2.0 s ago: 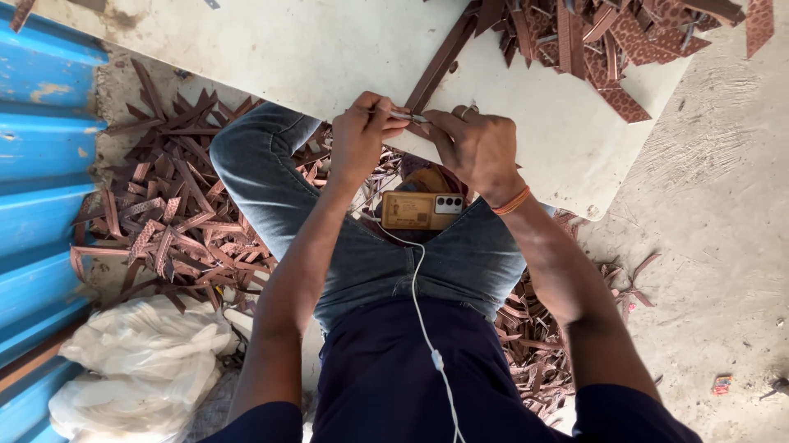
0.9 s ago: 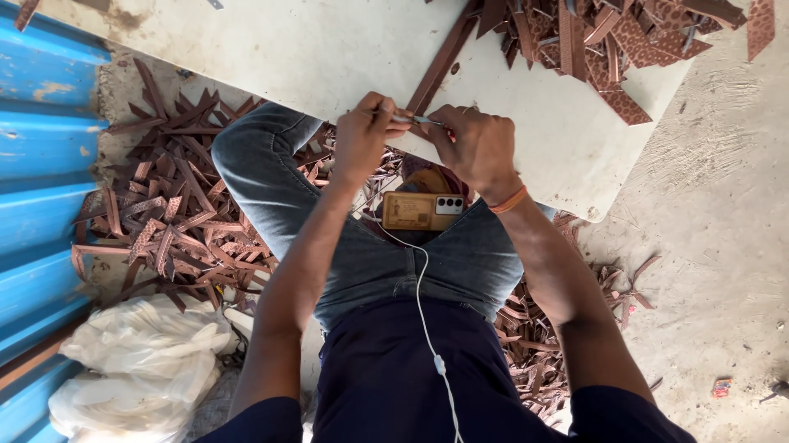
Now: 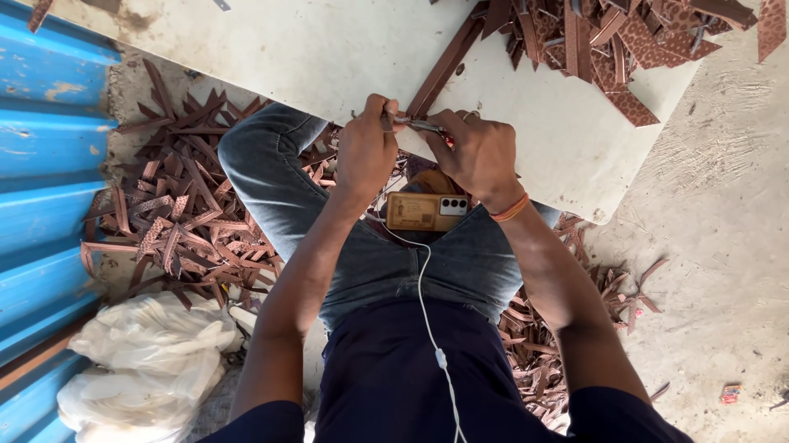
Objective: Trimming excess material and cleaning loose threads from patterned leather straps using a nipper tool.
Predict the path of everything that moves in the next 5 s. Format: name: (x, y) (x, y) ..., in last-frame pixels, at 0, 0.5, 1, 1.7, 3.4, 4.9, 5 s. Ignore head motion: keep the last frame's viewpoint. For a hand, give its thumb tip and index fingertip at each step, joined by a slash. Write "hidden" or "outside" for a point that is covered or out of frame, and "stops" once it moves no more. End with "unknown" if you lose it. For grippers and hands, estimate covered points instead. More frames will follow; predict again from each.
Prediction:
red-handled metal nipper: (432, 128) (428, 126) (431, 125) (457, 144) (556, 144) (430, 128) (448, 125)
brown V-shaped leather strap: (434, 84) (434, 85) (433, 80) (453, 90) hidden hidden hidden
brown V-shaped leather strap: hidden hidden hidden hidden outside (414, 52) (417, 56)
left hand: (393, 110)/(388, 112) (393, 107)/(390, 112) (387, 100)/(387, 111) (299, 155)/(315, 164) outside (401, 122)/(398, 104) (393, 115)/(396, 103)
right hand: (424, 131)/(437, 126) (422, 129)/(437, 130) (423, 126)/(433, 120) (448, 148)/(462, 135) (549, 131)/(530, 133) (413, 123)/(415, 116) (424, 122)/(426, 112)

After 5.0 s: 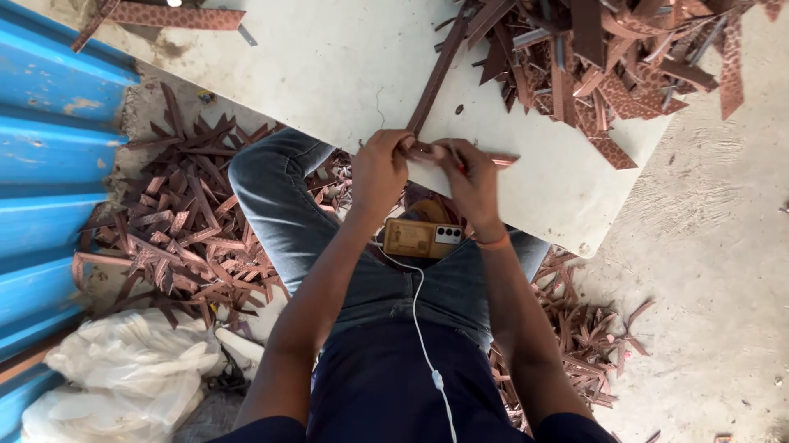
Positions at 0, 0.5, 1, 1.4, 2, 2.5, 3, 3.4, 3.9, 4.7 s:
red-handled metal nipper: (454, 158) (428, 149) (418, 145) (419, 151) (424, 153) (423, 149) (422, 152) (425, 154) (420, 148) (414, 149)
brown V-shaped leather strap: (429, 95) (422, 95) (421, 99) (421, 105) (423, 107) (423, 108) (423, 106) (417, 106) (420, 107) (412, 108)
left hand: (403, 145)/(407, 135) (402, 139)/(402, 136) (398, 142)/(399, 139) (396, 142)/(397, 142) (393, 139)/(399, 143) (393, 144)/(398, 144) (393, 139)/(398, 143) (392, 144)/(393, 141) (393, 156)/(393, 147) (387, 151)/(389, 146)
right hand: (432, 153)/(435, 144) (429, 153)/(433, 141) (423, 144)/(426, 142) (424, 153)/(426, 145) (426, 156)/(424, 146) (424, 149)/(425, 146) (423, 153)/(431, 155) (420, 154)/(427, 149) (422, 151)/(430, 148) (413, 147)/(423, 148)

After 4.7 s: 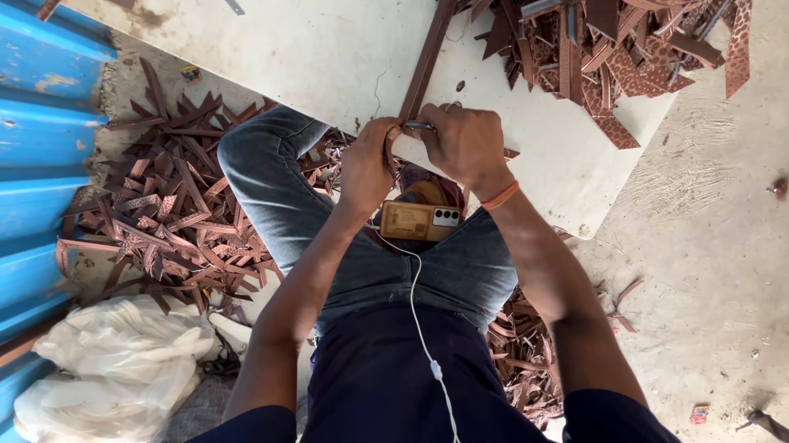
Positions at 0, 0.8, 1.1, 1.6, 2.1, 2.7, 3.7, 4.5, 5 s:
red-handled metal nipper: (420, 126) (424, 128) (422, 128) (422, 129) (430, 129) hidden (532, 148) (515, 145) (479, 122)
brown V-shaped leather strap: (419, 81) (418, 80) (419, 82) (413, 85) (415, 89) (330, 91) hidden hidden hidden
left hand: (392, 128)/(394, 122) (384, 111)/(389, 119) (383, 132)/(385, 127) (386, 135)/(384, 128) (359, 122)/(368, 125) (297, 191)/(298, 164) outside (429, 133)/(432, 131) (409, 125)/(399, 109)
right hand: (420, 124)/(429, 124) (422, 130)/(430, 132) (419, 133)/(427, 127) (417, 131)/(430, 128) (417, 131)/(429, 128) (367, 183)/(361, 144) (520, 137)/(518, 133) (498, 127)/(496, 126) (459, 113)/(471, 110)

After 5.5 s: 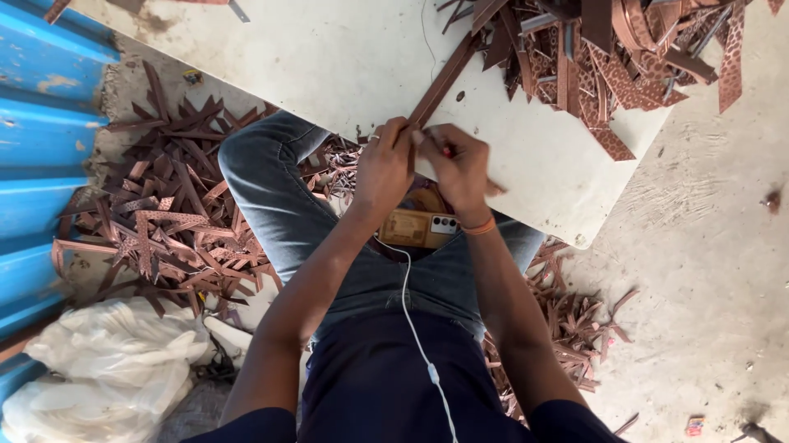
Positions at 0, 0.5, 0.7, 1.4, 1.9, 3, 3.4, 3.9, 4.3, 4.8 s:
red-handled metal nipper: (443, 148) (452, 151) (441, 145) (436, 142) (427, 137) (439, 151) (426, 140) (426, 145) (433, 146) (426, 138)
left hand: (411, 147)/(411, 133) (407, 129)/(408, 127) (408, 131)/(408, 124) (405, 131)/(407, 125) (411, 137)/(408, 129) (402, 138)/(403, 132) (396, 140)/(404, 135) (398, 127)/(401, 136) (397, 129)/(402, 133) (394, 144)/(399, 140)
right hand: (421, 136)/(425, 141) (434, 145)/(446, 125) (439, 147)/(441, 128) (438, 143)/(435, 132) (432, 141)/(431, 133) (435, 148)/(436, 136) (430, 143)/(432, 139) (429, 150)/(429, 140) (431, 148)/(433, 137) (427, 140)/(428, 138)

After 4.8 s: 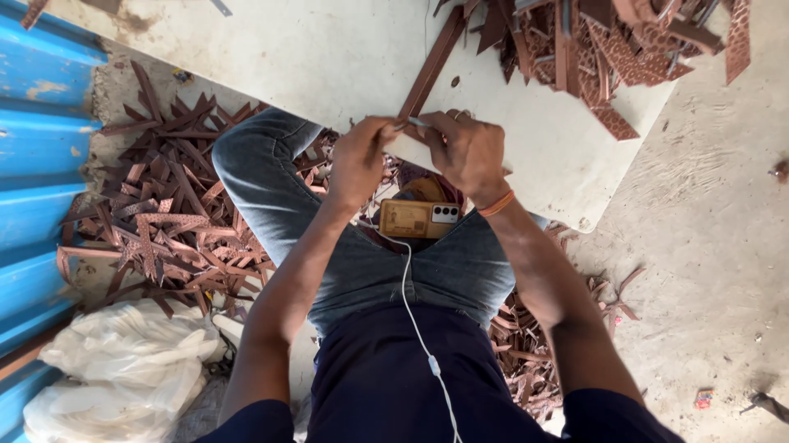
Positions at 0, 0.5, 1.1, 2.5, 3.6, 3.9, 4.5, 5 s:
red-handled metal nipper: (422, 123) (422, 130) (418, 126) (441, 139) (545, 151) (545, 154) (540, 157) (535, 142)
brown V-shaped leather strap: hidden hidden hidden hidden hidden outside outside (425, 73)
left hand: (389, 132)/(394, 127) (387, 128)/(386, 122) (385, 130)/(386, 125) (301, 139)/(314, 137) (507, 38)/(504, 36) outside outside (399, 100)/(404, 73)
right hand: (423, 125)/(424, 123) (422, 134)/(426, 124) (418, 131)/(429, 124) (429, 148)/(446, 127) (538, 139)/(528, 132) (534, 139)/(525, 135) (531, 143)/(523, 137) (525, 129)/(517, 128)

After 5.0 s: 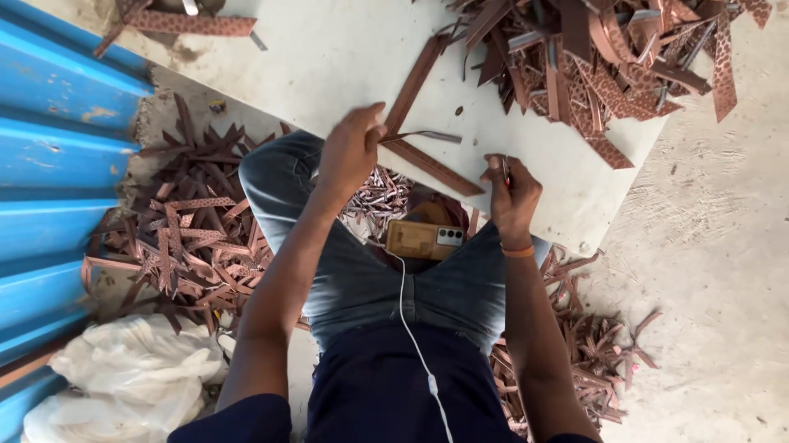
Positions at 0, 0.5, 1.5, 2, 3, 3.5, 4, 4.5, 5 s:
red-handled metal nipper: (505, 171) (491, 166) (434, 169) (415, 157) (410, 153) (412, 152) (421, 157) (409, 151) (406, 150)
brown V-shaped leather strap: (402, 105) (417, 110) (417, 111) (418, 115) (415, 110) (413, 112) stops
left hand: (377, 128)/(382, 104) (403, 151)/(402, 143) (395, 141)/(398, 142) (400, 143)/(397, 144) (391, 144)/(394, 141) (392, 145)/(393, 142) (388, 152)/(388, 147) (392, 158)/(390, 150) (390, 171)/(395, 154)
right hand: (495, 158)/(490, 157) (475, 152)/(479, 149) (421, 164)/(430, 144) (420, 160)/(420, 150) (417, 158)/(417, 150) (418, 160)/(418, 147) (423, 156)/(421, 147) (411, 156)/(413, 145) (410, 157)/(412, 145)

